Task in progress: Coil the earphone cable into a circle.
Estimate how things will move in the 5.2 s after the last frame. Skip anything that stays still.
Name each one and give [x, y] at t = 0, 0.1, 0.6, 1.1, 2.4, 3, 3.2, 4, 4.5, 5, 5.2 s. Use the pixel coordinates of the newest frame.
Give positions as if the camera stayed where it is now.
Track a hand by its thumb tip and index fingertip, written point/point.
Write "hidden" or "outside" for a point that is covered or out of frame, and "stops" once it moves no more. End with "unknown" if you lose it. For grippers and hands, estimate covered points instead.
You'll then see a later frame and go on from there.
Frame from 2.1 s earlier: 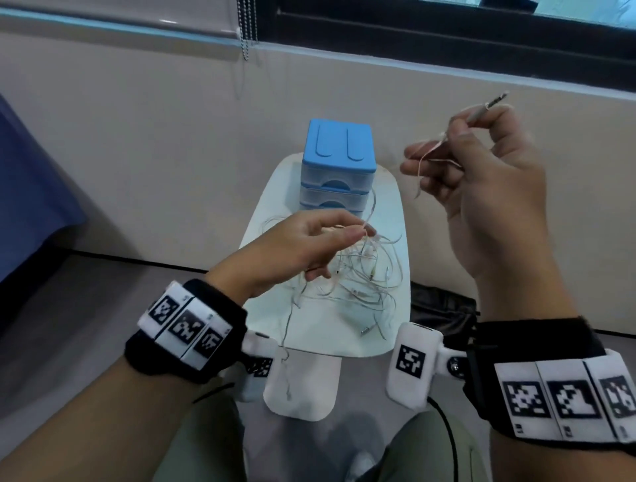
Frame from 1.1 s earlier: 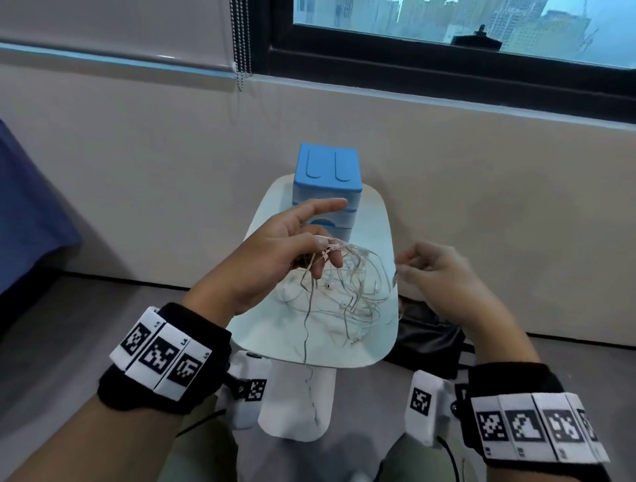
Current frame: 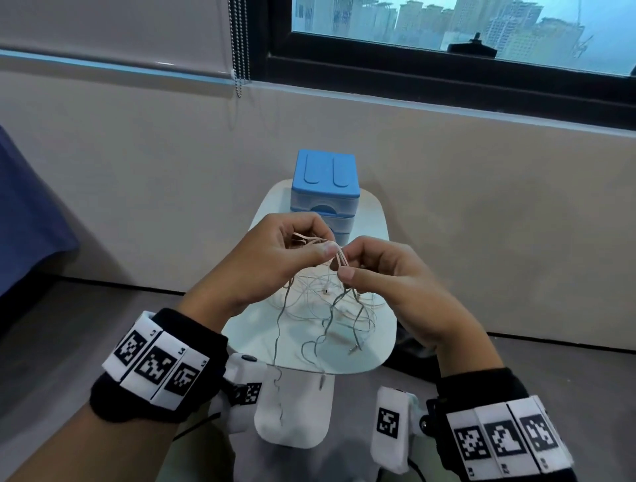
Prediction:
white wired earphones: [336, 252] [334, 248] [293, 208] [291, 184] [268, 166] [320, 194] [352, 239] [347, 233] [345, 217] [337, 223] [345, 212]
left hand: [332, 247]/[326, 256] [332, 250]/[326, 258] [284, 203]/[284, 207] [273, 169]/[288, 151] [234, 46]/[254, 26] [294, 94]/[309, 54] [356, 146]/[375, 101] [310, 226]/[322, 242] [323, 205]/[329, 227] [332, 222]/[331, 231] [331, 206]/[328, 223]
right hand: [342, 274]/[337, 270] [347, 266]/[346, 268] [381, 257]/[382, 237] [380, 321]/[382, 326] [344, 313]/[349, 322] [312, 318]/[306, 291] [292, 298]/[292, 325] [375, 273]/[374, 258] [461, 282]/[457, 232] [344, 215]/[328, 213] [350, 185]/[338, 174]

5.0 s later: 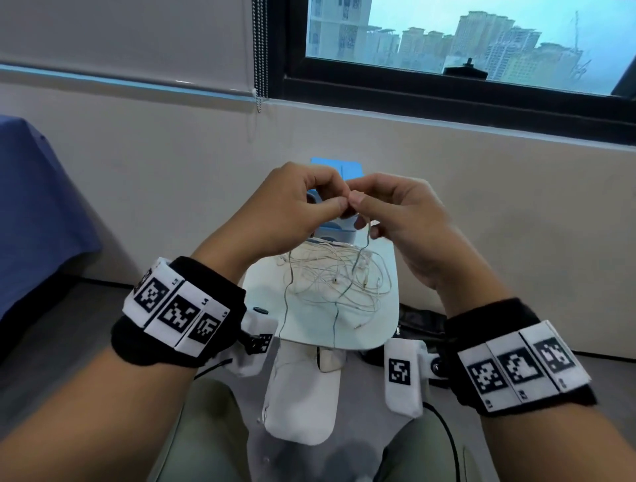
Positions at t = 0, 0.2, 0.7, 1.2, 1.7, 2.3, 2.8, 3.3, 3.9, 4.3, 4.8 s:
white wired earphones: [350, 204] [356, 193] [363, 199] [335, 218] [339, 254] [359, 229] [346, 255] [343, 264] [342, 266] [343, 275] [330, 267]
left hand: [346, 202]/[345, 210] [346, 189]/[343, 203] [348, 207]/[342, 228] [301, 201]/[292, 219] [362, 218]/[361, 243] [334, 239]/[342, 255] [314, 260]/[347, 242] [345, 264]/[354, 242] [344, 272]/[342, 212] [331, 290]/[341, 274] [317, 267]/[339, 248]
right hand: [355, 198]/[342, 197] [361, 172]/[351, 164] [466, 129]/[470, 116] [511, 316]/[511, 306] [377, 217]/[360, 235] [509, 181]/[492, 205] [465, 240]/[454, 256] [386, 246]/[380, 240] [346, 261]/[347, 262] [400, 226]/[403, 233] [426, 234]/[429, 244]

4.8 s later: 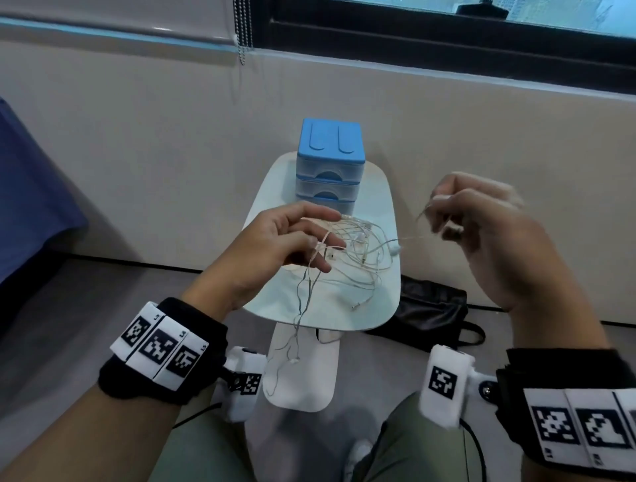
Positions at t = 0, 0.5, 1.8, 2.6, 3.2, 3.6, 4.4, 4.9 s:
white wired earphones: [323, 246] [340, 249] [218, 273] [322, 202] [232, 229] [342, 297] [361, 214] [413, 219]
left hand: [308, 245]/[334, 224] [340, 246]/[352, 210] [206, 191]/[227, 184] [334, 90]/[374, 111] [171, 164]/[196, 171] [323, 332]/[349, 288] [316, 278]/[321, 304] [312, 312]/[310, 326]
right hand: [438, 206]/[441, 218] [351, 241]/[355, 249] [424, 151]/[410, 193] [320, 263]/[310, 234] [374, 264]/[400, 285] [340, 248]/[355, 270] [420, 142]/[422, 172] [551, 17]/[542, 58]

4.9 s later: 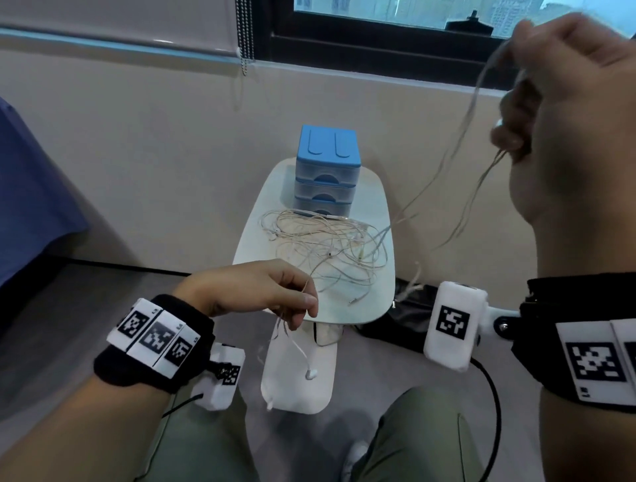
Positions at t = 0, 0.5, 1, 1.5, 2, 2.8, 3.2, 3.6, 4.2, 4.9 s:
white wired earphones: [402, 211] [359, 207] [357, 219] [320, 189] [359, 216] [361, 201] [345, 216] [357, 218] [375, 198] [366, 189]
left hand: [312, 302]/[310, 315] [336, 201]/[328, 233] [346, 223]/[344, 249] [272, 185]/[282, 206] [352, 212]/[354, 232] [371, 199]/[370, 207] [353, 159]/[354, 166] [371, 174]/[364, 184] [372, 196]/[366, 214] [361, 166]/[351, 190]
right hand: [512, 37]/[506, 70] [372, 219]/[392, 240] [371, 221]/[387, 247] [386, 203]/[385, 229] [377, 214]/[368, 215] [379, 193]/[386, 216] [384, 176]/[400, 222] [377, 157]/[374, 164] [451, 149]/[448, 159] [478, 284]/[478, 290]

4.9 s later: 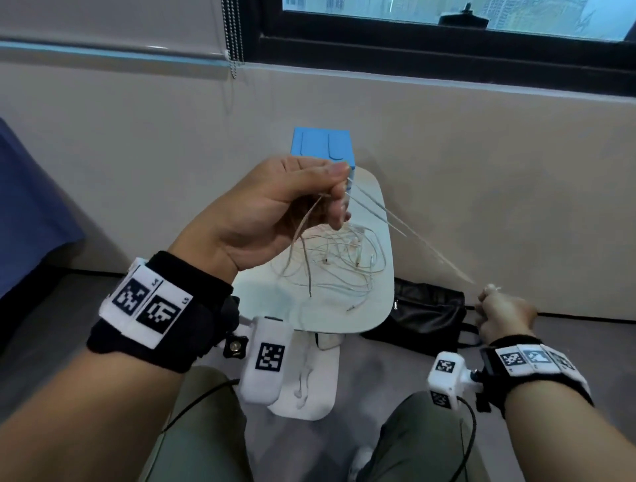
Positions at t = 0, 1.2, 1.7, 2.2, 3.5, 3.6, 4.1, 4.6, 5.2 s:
white wired earphones: [360, 194] [366, 205] [363, 219] [348, 247] [358, 211] [356, 212] [354, 218] [320, 217] [327, 214]
left hand: [349, 174]/[339, 201] [343, 192]/[321, 231] [323, 185]/[296, 229] [387, 203]/[384, 234] [358, 175]/[355, 200] [359, 181]/[352, 208] [328, 230]/[312, 257] [315, 199]/[312, 232] [304, 200]/[293, 232]
right hand: [480, 286]/[480, 293] [445, 184]/[445, 210] [459, 246]/[461, 265] [359, 256]/[353, 251] [340, 254]/[334, 233] [343, 224]/[337, 232] [403, 177]/[432, 206] [344, 272]/[343, 260] [354, 210]/[362, 234]

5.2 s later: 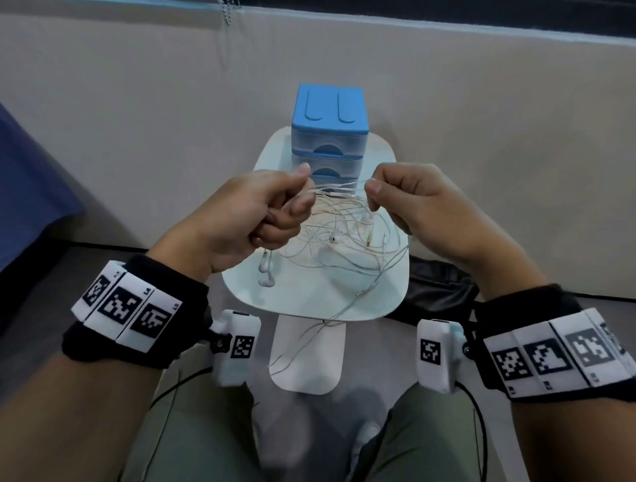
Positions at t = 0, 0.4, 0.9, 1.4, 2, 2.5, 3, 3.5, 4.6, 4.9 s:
white wired earphones: [336, 188] [307, 189] [343, 186] [341, 156] [342, 130] [329, 123] [308, 97] [318, 173] [342, 190] [350, 181]
left hand: [308, 170]/[295, 210] [315, 141]/[342, 144] [351, 143]/[388, 152] [326, 150]/[361, 165] [329, 126]/[360, 148] [328, 103]/[354, 83] [305, 60]/[344, 62] [334, 112]/[346, 179] [342, 171]/[336, 167] [344, 161]/[340, 161]
right hand: [369, 183]/[378, 213] [315, 224]/[324, 253] [377, 155]/[372, 181] [367, 117]/[383, 161] [380, 83]/[385, 130] [360, 156]/[368, 195] [371, 167]/[382, 196] [336, 149]/[347, 160] [362, 170]/[357, 174] [346, 176]/[346, 165]

